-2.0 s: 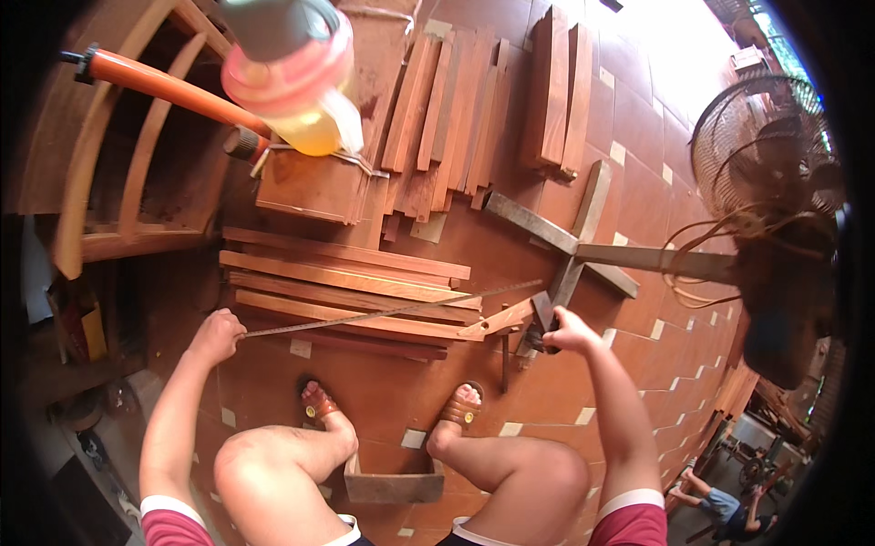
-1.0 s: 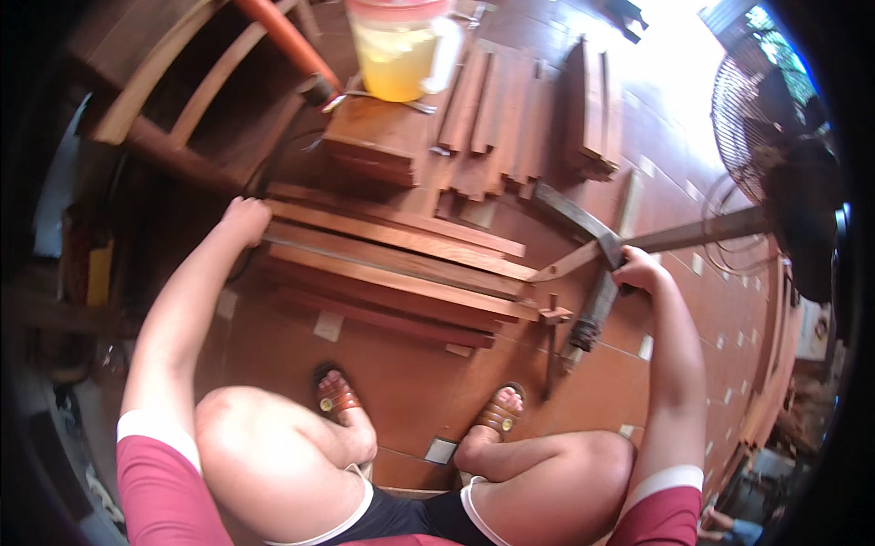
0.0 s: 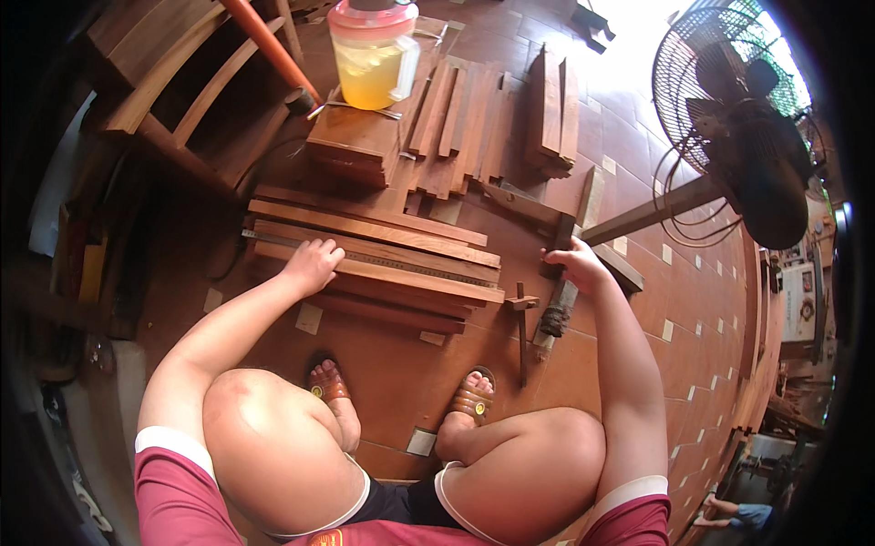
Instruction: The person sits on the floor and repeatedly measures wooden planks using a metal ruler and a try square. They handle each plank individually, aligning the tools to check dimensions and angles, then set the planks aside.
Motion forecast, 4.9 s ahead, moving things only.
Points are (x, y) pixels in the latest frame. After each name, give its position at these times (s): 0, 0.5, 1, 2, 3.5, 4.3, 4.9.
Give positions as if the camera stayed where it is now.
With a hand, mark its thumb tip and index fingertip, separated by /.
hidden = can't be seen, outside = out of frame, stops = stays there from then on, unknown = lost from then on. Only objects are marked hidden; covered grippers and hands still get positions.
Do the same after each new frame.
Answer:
try square with dark handle: (555, 227) (589, 182) (609, 147) (537, 150) (520, 162) (524, 176) (555, 237)
narrow wooden plank: (379, 274) (401, 267) (445, 235) (430, 257) (426, 292) (427, 281) (376, 270)
left hand: (332, 276)/(336, 260) (317, 287)/(317, 272) (360, 304)/(363, 290) (378, 350)/(386, 331) (399, 379)/(390, 355) (397, 357)/(387, 334) (378, 345)/(372, 325)
right hand: (547, 257)/(550, 241) (574, 216)/(575, 203) (585, 189)/(582, 163) (489, 224)/(496, 193) (486, 231)/(487, 205) (476, 255)/(477, 227) (540, 254)/(546, 251)

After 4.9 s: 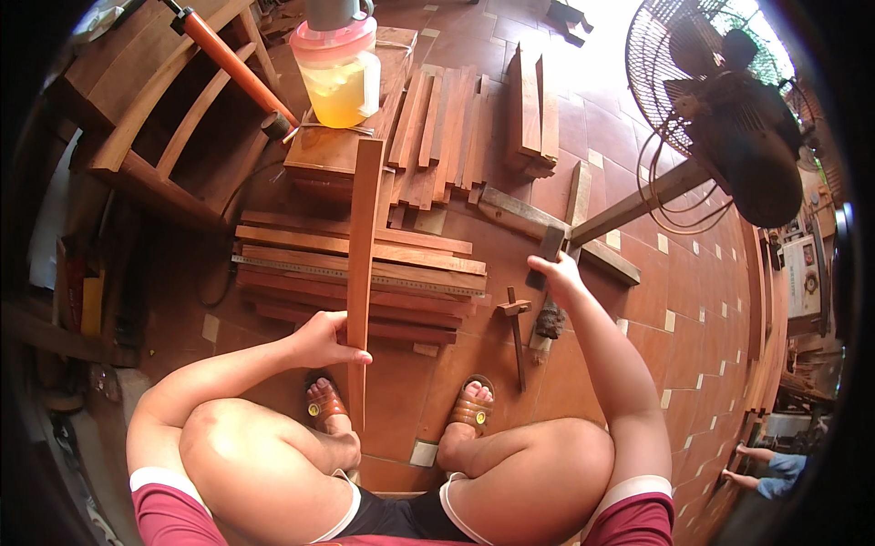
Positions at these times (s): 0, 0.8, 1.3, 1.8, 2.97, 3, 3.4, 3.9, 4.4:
long metal ruler: (360, 277) (360, 277) (360, 277) (360, 279) (367, 278) (367, 278) (384, 187) (308, 227) (306, 283)
try square with dark handle: (544, 238) (519, 264) stops
narrow wooden plank: (358, 287) (368, 278) (347, 288) (345, 289) (314, 287) (313, 287) (299, 279) (299, 262) (304, 263)
left hand: (368, 360)/(361, 341) (372, 352)/(369, 335) (367, 351)/(368, 335) (360, 352)/(361, 336) (345, 316)/(344, 310) (343, 313)/(342, 307) (324, 288)/(324, 287) (309, 259)/(324, 258) (312, 267)/(331, 264)
right hand: (530, 257)/(536, 253) (523, 284)/(530, 284) (496, 290)/(494, 291) (486, 296)/(492, 295) (533, 277)/(537, 279) (540, 277)/(543, 279) (575, 258)/(575, 256) (524, 302)/(525, 301) (513, 325)/(514, 323)

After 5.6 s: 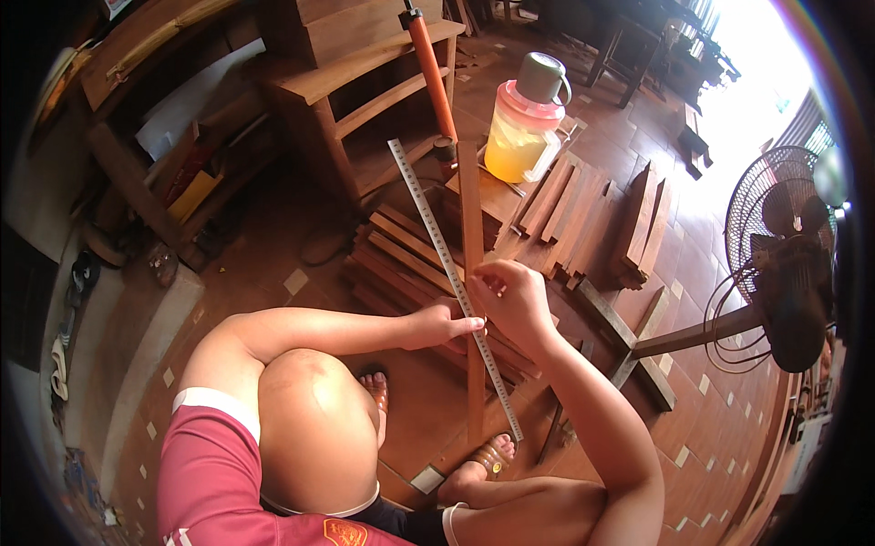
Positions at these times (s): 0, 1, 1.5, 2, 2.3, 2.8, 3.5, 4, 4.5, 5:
long metal ruler: (458, 284) (485, 295) (481, 289) (485, 286) (485, 284) (477, 294) (471, 297) (458, 288) (449, 260) (471, 255)
narrow wooden plank: (474, 291) (472, 294) (472, 290) (475, 287) (475, 286) (468, 295) (461, 299) (451, 290) (441, 266) (448, 257)
left hand: (479, 323)/(482, 328) (469, 343)/(482, 330) (470, 345)/(484, 335) (470, 346)/(484, 337) (469, 347)/(484, 337) (468, 346)/(482, 333) (468, 345)/(480, 334) (462, 295)/(469, 297) (404, 223)/(420, 226) (399, 204)/(417, 208)
right hand: (474, 280)/(477, 272) (492, 284)/(494, 287) (486, 283)/(488, 287) (489, 279)/(491, 283) (489, 279)/(491, 281) (484, 272)/(489, 276) (479, 271)/(482, 273) (495, 269)/(500, 269) (597, 356)/(582, 351) (587, 348)/(580, 347)

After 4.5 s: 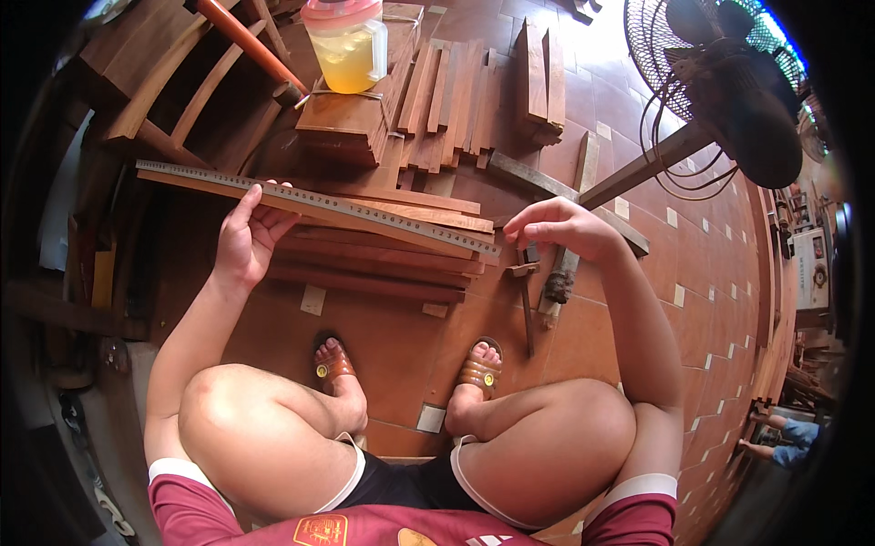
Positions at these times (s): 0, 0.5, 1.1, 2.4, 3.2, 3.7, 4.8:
left hand: (253, 189)/(272, 183) (235, 176)/(255, 168) (243, 182)/(263, 173) (265, 188)/(282, 181) (273, 189)/(291, 186) (275, 190)/(292, 188) (307, 205)/(321, 202)
right hand: (525, 230)/(507, 230) (503, 227)/(498, 227) (494, 241)/(490, 236) (496, 246)/(495, 242) (488, 260)/(487, 256) (487, 263)/(484, 259) (477, 281)/(476, 274)

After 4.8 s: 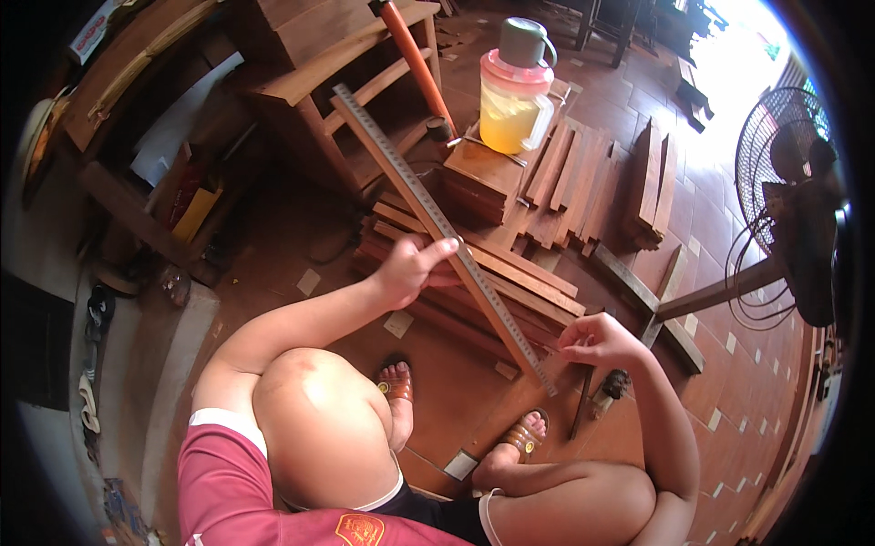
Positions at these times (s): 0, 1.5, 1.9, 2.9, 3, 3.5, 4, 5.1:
long metal ruler: (450, 238) (521, 253) (523, 255) (465, 222) (447, 230) (457, 253) (459, 253) (464, 263)
narrow wooden plank: (439, 242) (504, 256) (506, 257) (457, 226) (437, 233) (442, 254) (442, 255) (446, 263)
left hand: (451, 242)/(460, 243) (500, 332)/(507, 318) (500, 331)/(508, 318) (482, 278)/(491, 272) (455, 245)/(466, 247) (412, 215)/(424, 221) (411, 215)/(425, 220) (417, 223)/(427, 226)
right hand: (566, 354)/(565, 348) (522, 276)/(527, 276) (522, 278)/(525, 281) (528, 304)/(531, 293) (536, 321)/(534, 316) (561, 331)/(571, 348) (564, 340)/(558, 344) (562, 348)/(555, 350)

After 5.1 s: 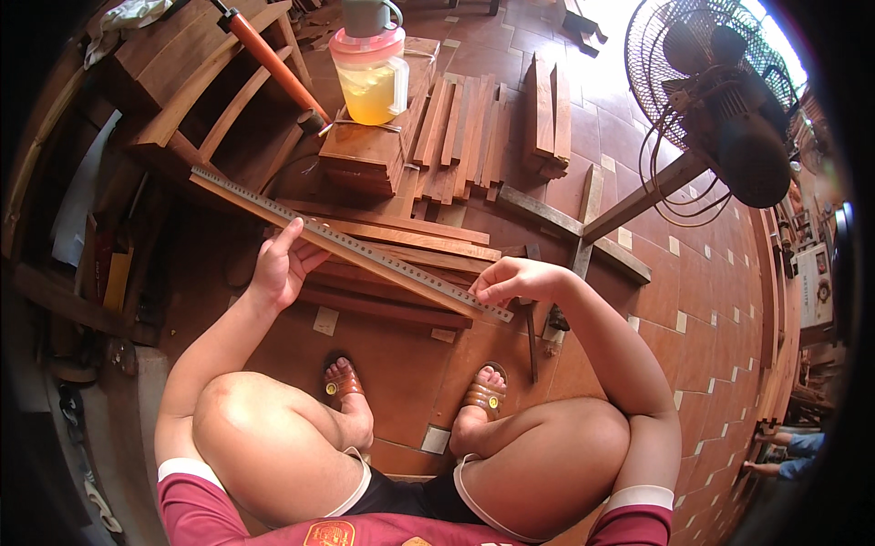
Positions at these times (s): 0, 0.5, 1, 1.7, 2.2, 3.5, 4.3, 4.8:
long metal ruler: (351, 244) (351, 244) (350, 243) (352, 251) (344, 229) (450, 226) (446, 196) (426, 178)
narrow wooden plank: (336, 250) (336, 250) (335, 249) (340, 256) (332, 231) (363, 232) (374, 236) (375, 231)
left hand: (297, 220)/(309, 220) (298, 221)/(311, 222) (298, 220)/(311, 222) (323, 235)/(335, 237) (359, 261)/(366, 256) (378, 284)/(386, 276) (380, 300)/(386, 287) (379, 295)/(384, 283)
right hand: (479, 299)/(475, 303) (478, 300)/(474, 302) (479, 296)/(477, 301) (469, 293)/(468, 283) (433, 299)/(431, 283) (448, 244)/(449, 249) (451, 255)/(457, 257) (456, 257)/(460, 255)

